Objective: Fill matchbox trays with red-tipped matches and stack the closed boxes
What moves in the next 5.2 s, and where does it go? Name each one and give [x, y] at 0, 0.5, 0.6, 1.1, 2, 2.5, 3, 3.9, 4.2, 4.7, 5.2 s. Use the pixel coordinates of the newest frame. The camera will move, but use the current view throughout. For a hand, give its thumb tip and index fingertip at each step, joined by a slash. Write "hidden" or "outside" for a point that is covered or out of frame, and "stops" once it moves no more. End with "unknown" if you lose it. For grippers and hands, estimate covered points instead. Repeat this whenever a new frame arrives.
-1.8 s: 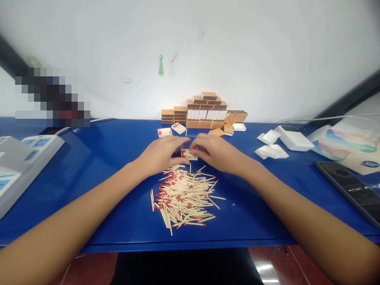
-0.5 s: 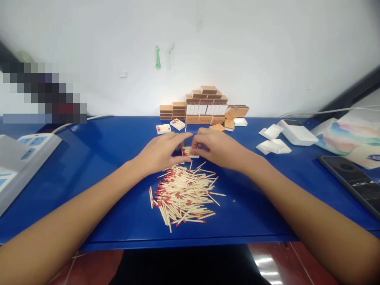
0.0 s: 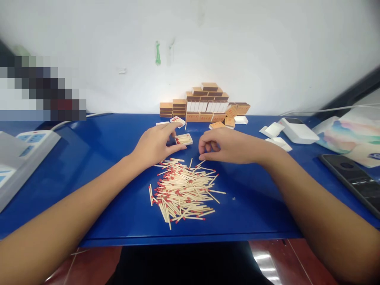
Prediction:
white matchbox tray with matches: [184, 139] [184, 144] [185, 142] [190, 146] [187, 147] [188, 147] [185, 145] [184, 138] [185, 144] [190, 129] [196, 123]
white matchbox tray with matches: [161, 124] [161, 124] [161, 124] [161, 124] [161, 124] [161, 124] [161, 124] hidden hidden [174, 130] [176, 133]
left hand: [185, 148]/[185, 126] [185, 150]/[184, 131] [185, 150]/[184, 131] [190, 155]/[192, 130] [186, 153]/[188, 132] [187, 154]/[189, 132] [185, 150]/[182, 141] [186, 147]/[181, 141] [181, 139]/[177, 127] [172, 136]/[171, 128] [174, 138]/[173, 128]
right hand: [201, 159]/[204, 157] [210, 162]/[213, 163] [209, 161]/[213, 162] [196, 145]/[198, 147] [196, 146]/[198, 149] [196, 143]/[198, 144] [194, 146]/[197, 148] [198, 135]/[200, 137] [190, 145]/[189, 136] [195, 137]/[196, 130] [200, 131]/[203, 126]

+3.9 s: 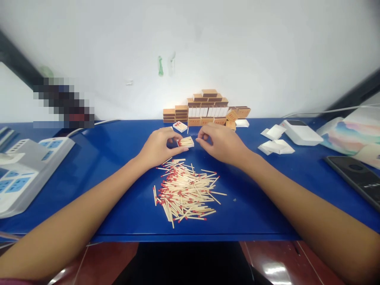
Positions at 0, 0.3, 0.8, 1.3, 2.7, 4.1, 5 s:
white matchbox tray with matches: [186, 142] [186, 148] [191, 134] [196, 128] [195, 139] stops
orange-brown matchbox sleeve: [232, 116] [232, 116] [232, 116] [232, 116] [227, 112] [195, 147] [163, 102]
left hand: [187, 151]/[182, 145] [182, 144]/[178, 132] [174, 140]/[173, 133] [176, 142]/[175, 133] [180, 138]/[175, 128] [197, 160]/[195, 140] [164, 106]/[158, 111]
right hand: [199, 139]/[201, 141] [191, 149]/[190, 140] [196, 141]/[197, 134] [200, 136]/[203, 131] [229, 107]/[230, 112] [193, 125]/[187, 139] [200, 125]/[201, 131]

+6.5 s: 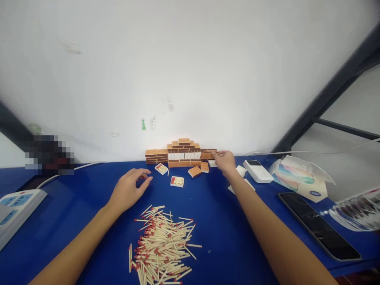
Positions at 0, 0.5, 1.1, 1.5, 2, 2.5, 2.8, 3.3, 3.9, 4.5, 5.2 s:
white matchbox tray with matches: [161, 169] [163, 169] [152, 176] [154, 180] [164, 180] [169, 185] [167, 186] [168, 184] [157, 198] hidden hidden
orange-brown matchbox sleeve: [213, 151] [212, 152] [198, 163] [182, 176] [178, 178] [184, 179] [182, 181] [181, 181] [172, 190] [164, 204] [171, 191]
left hand: [150, 178]/[150, 174] [163, 172]/[166, 164] [155, 183]/[155, 174] [157, 182]/[157, 174] [164, 188]/[164, 172] [170, 193]/[169, 175] [169, 192]/[168, 176] [170, 192]/[169, 181] [171, 204]/[158, 165] [180, 217]/[174, 176] [174, 201]/[176, 181]
right hand: [212, 150]/[217, 151] [208, 152]/[213, 155] [208, 148]/[212, 150] [175, 177]/[177, 181] [179, 170]/[180, 173] [174, 174]/[177, 177] [171, 177]/[175, 178] [173, 177]/[173, 179] [166, 185]/[167, 185] [165, 189]/[159, 192] [174, 175]/[167, 183]

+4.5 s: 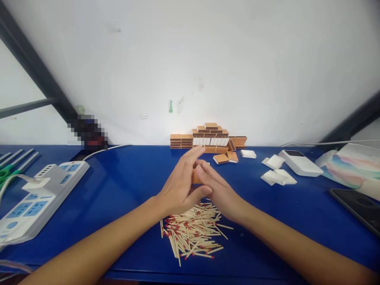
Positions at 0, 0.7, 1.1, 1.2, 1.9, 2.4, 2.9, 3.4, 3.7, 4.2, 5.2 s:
white matchbox tray with matches: [202, 164] [202, 164] [202, 164] [202, 164] [198, 163] [192, 161] hidden hidden hidden hidden hidden
orange-brown matchbox sleeve: [197, 177] [199, 168] [183, 132] stops
orange-brown matchbox sleeve: [221, 158] [221, 158] [221, 157] [220, 155] [211, 164] [206, 160] [199, 182] [198, 173] [198, 169] [202, 164] [185, 153]
left hand: [214, 189]/[208, 149] [202, 179]/[205, 159] [186, 135]/[183, 128] [186, 134]/[183, 130] [200, 170]/[194, 162] [196, 171]/[189, 159] [215, 207]/[206, 159] [219, 219]/[218, 174] [200, 177]/[198, 162] [198, 170]/[197, 159] [184, 159]/[182, 150]
right hand: [198, 162]/[189, 166] [204, 152]/[194, 161] [221, 158]/[222, 153] [222, 161]/[222, 154] [209, 172]/[211, 165] [198, 163]/[195, 160] [183, 186]/[183, 186] [192, 201]/[189, 198] [196, 172]/[191, 151] [196, 165]/[194, 149] [204, 157]/[203, 145]

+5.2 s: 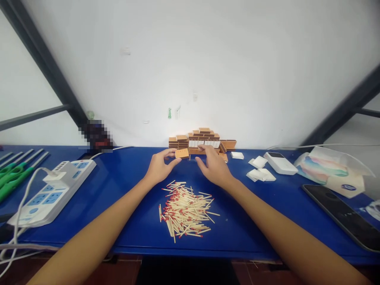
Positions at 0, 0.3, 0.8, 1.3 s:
orange-brown matchbox sleeve: [182, 154] [173, 141] [172, 137] [174, 135]
left hand: [181, 159]/[179, 151] [173, 146]/[171, 140] [171, 141]/[168, 136] [179, 139]/[170, 133]
right hand: [198, 157]/[197, 147] [203, 161]/[202, 162] [199, 165]/[199, 166] [197, 166]/[197, 166]

